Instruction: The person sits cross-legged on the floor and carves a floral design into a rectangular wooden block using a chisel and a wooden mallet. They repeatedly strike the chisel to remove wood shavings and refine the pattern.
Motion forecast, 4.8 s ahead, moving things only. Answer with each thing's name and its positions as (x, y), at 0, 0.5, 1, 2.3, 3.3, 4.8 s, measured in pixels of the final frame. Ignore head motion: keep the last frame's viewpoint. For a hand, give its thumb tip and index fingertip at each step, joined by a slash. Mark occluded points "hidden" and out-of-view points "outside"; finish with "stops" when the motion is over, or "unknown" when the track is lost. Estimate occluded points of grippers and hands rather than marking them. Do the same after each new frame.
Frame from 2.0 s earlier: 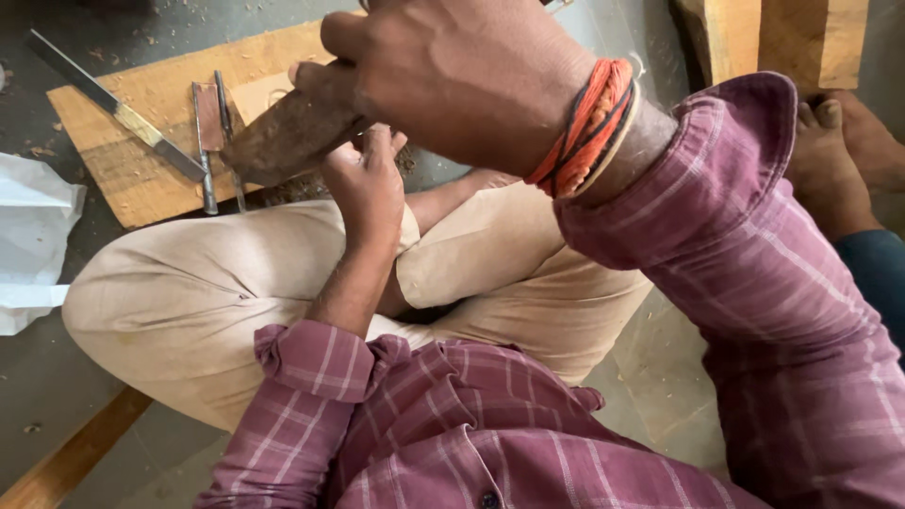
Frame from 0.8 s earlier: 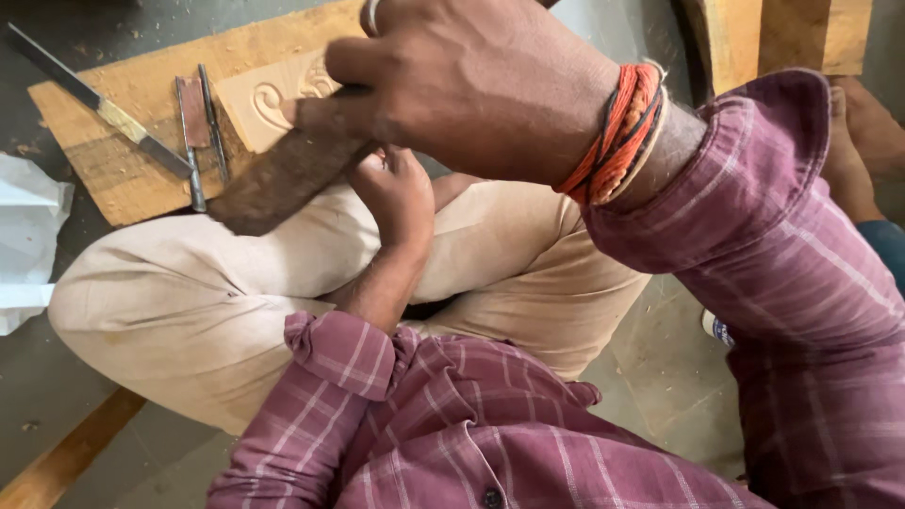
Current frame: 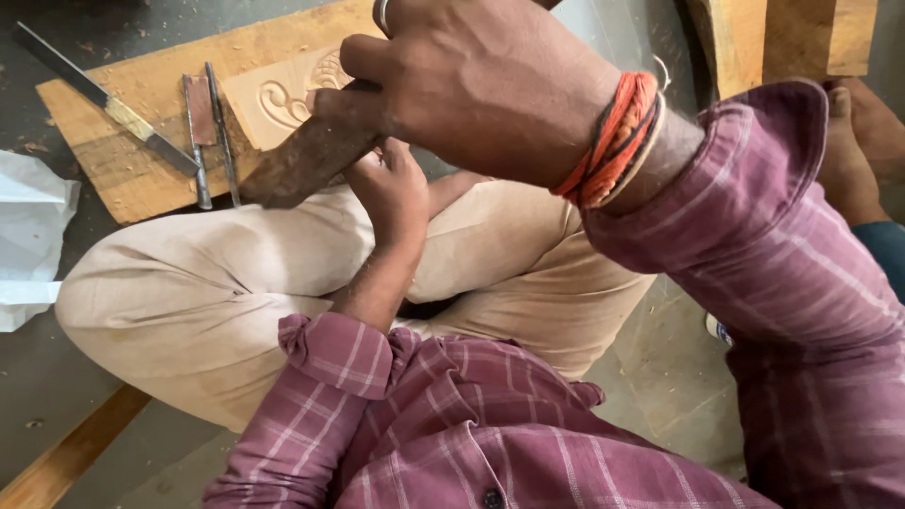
dark wooden mallet bar: (375, 106) (404, 93) (452, 283) (429, 241) (514, 219) (647, 163)
flat steel chisel: hidden hidden (411, 123) (395, 103) outside (142, 63)
thin dark steel chisel: (222, 134) (222, 134) (222, 134) (222, 134) hidden (235, 28)
left hand: (390, 127)/(379, 111) (410, 121)/(404, 106) (409, 139)/(434, 121) (393, 130)/(428, 120) (290, 2)/(293, 13) (295, 94)/(265, 81)
right hand: (388, 98)/(317, 85) (432, 125)/(378, 61) (476, 310)/(470, 255) (463, 260)/(421, 189) (502, 275)/(520, 232) (639, 241)/(612, 149)

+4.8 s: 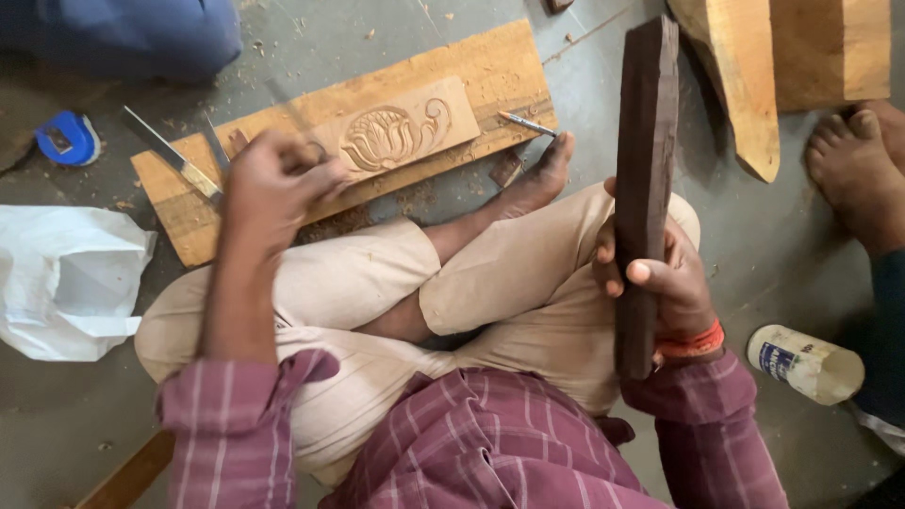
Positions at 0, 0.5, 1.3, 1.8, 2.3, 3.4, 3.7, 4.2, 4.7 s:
dark wooden mallet bar: (643, 198) (638, 204) (616, 28) (599, 41) (610, 39) (600, 73) (584, 74) (629, 81) (591, 104)
thin dark steel chisel: (300, 124) (450, 74) (464, 71) (468, 74) (478, 75) (482, 88) (482, 92) (484, 93) (483, 101)
left hand: (338, 164)/(315, 156) (455, 78)/(454, 53) (458, 91)/(453, 74) (463, 99)/(457, 90) (468, 107)/(466, 96) (465, 118)/(467, 106) (466, 120)/(469, 107) (464, 124)/(468, 109) (463, 128)/(470, 112)
right hand: (643, 267)/(613, 188) (628, 278)/(610, 189) (568, 51)/(590, 4) (572, 80)/(591, 36) (576, 89)/(600, 10) (578, 121)/(609, 34) (580, 133)/(606, 43) (590, 111)/(641, 18) (575, 149)/(607, 63)

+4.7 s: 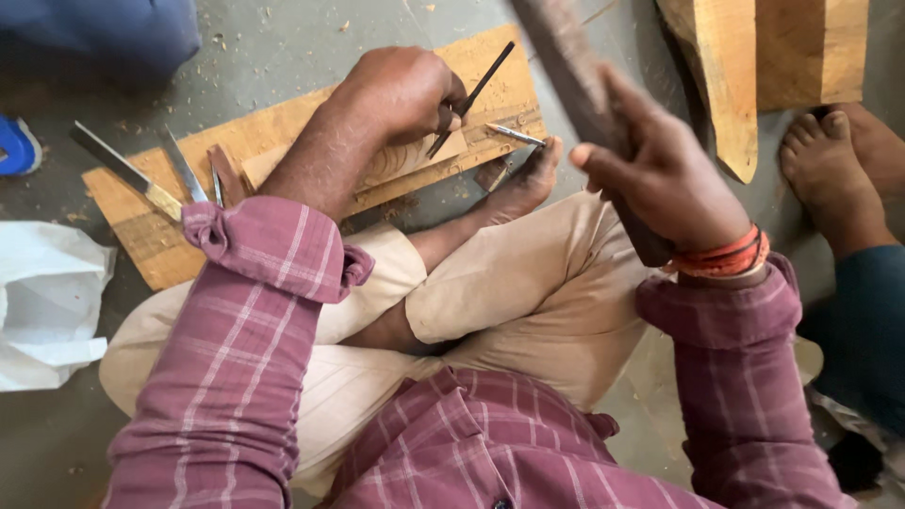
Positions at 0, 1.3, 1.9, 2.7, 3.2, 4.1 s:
dark wooden mallet bar: (587, 106) (589, 125) (581, 137) (600, 126) (636, 132) (640, 158)
flat steel chisel: (184, 167) (184, 167) (184, 167) (184, 167) (184, 167) (165, 150)
thin dark steel chisel: (471, 99) (469, 116) (466, 125) (217, 124) (263, 201) (263, 201)
left hand: (451, 129)/(458, 111) (445, 141)/(457, 125) (441, 147)/(457, 129) (239, 150)/(236, 144) (258, 175)/(254, 178) (185, 145)/(185, 140)
right hand: (570, 155)/(604, 61) (573, 176)/(609, 97) (570, 186)/(608, 107) (623, 162)/(605, 99) (652, 158)/(633, 110) (650, 183)/(641, 114)

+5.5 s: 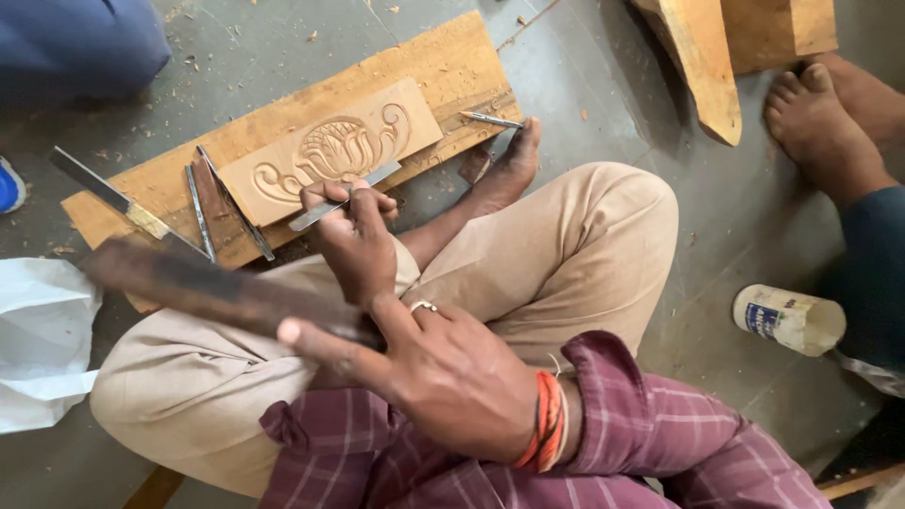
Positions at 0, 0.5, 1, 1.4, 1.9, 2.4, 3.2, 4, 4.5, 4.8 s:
dark wooden mallet bar: (311, 314) (351, 257) (320, 302) (314, 312) (351, 254) (335, 271) (318, 291) (356, 259) (370, 252) (324, 295)
flat steel chisel: (345, 197) (355, 186) (364, 204) (348, 198) (350, 181) (342, 181) (340, 188) (352, 181) (361, 175) (349, 189)
left hand: (362, 184)/(348, 194) (368, 178)/(358, 187) (380, 194)/(370, 205) (371, 192)/(357, 197) (364, 176)/(349, 185) (363, 173)/(351, 183) (359, 181)/(351, 188) (366, 172)/(361, 179) (374, 175)/(369, 178) (363, 179)/(355, 187)
right hand: (388, 354)/(305, 308) (402, 315)/(320, 257) (385, 350)/(301, 309) (386, 361)/(297, 322) (386, 316)/(311, 257) (381, 323)/(309, 263) (381, 350)/(301, 300) (393, 324)/(325, 260) (404, 318)/(328, 256) (388, 356)/(304, 314)

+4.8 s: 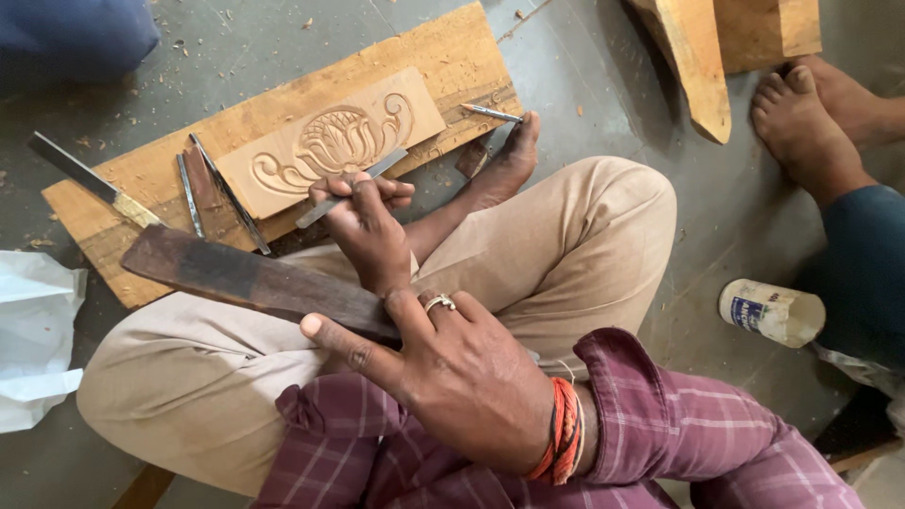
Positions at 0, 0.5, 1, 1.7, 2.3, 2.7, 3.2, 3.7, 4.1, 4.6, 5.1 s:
dark wooden mallet bar: (332, 301) (357, 271) (376, 262) (402, 263) (404, 262) (418, 282) (440, 333) (456, 263) (438, 291) (443, 289) (453, 262)
flat steel chisel: (352, 188) (356, 174) (365, 176) (372, 174) (374, 172) (374, 180) (381, 186) (383, 188) (382, 186) (387, 183) (389, 180)
left hand: (362, 175)/(353, 184) (365, 164)/(361, 173) (368, 163)/(363, 170) (378, 165)/(373, 168) (381, 162)/(377, 167) (385, 180)/(392, 152) (372, 185)/(405, 164) (377, 178)/(405, 157) (377, 179)/(405, 159) (377, 177)/(404, 152) (378, 175)/(404, 151)
right hand: (398, 362)/(314, 322) (409, 329)/(332, 268) (421, 323)/(347, 261) (451, 319)/(370, 269) (461, 309)/(389, 265) (466, 336)/(423, 267) (483, 326)/(473, 273) (490, 282)/(466, 231) (480, 301)/(460, 246) (488, 283)/(459, 235) (488, 271)/(466, 218)

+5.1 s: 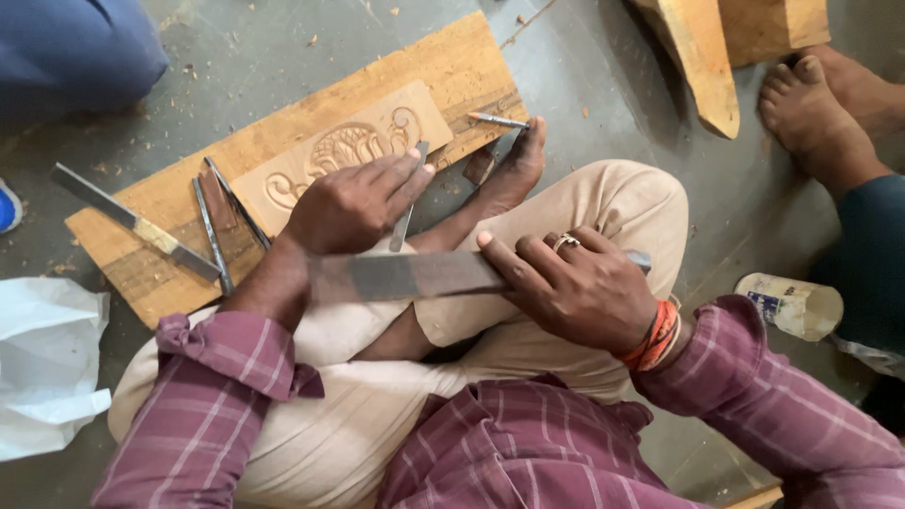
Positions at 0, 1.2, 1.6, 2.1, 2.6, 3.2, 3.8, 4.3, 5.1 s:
dark wooden mallet bar: (474, 273) (490, 272) (498, 233) (496, 231) (602, 69) (564, 91) (556, 86) (524, 80) (377, 160)
flat steel chisel: (409, 197) (409, 194) (407, 179) (340, 143) (268, 123) (271, 189) (325, 161) (350, 148) (378, 173)
left hand: (398, 193)/(421, 168) (397, 191)/(417, 163) (393, 168)/(407, 135) (349, 134)/(353, 120) (286, 114)/(256, 69) (275, 170)/(261, 165) (328, 150)/(316, 150) (357, 145)/(353, 133) (375, 146)/(353, 129)
right hand: (508, 280)/(482, 231) (530, 246)/(485, 219) (537, 219)/(490, 201) (514, 218)/(506, 179) (576, 113)/(646, 51) (562, 141)/(623, 78) (559, 139)/(623, 70) (543, 141)/(591, 68) (407, 164)/(362, 112)

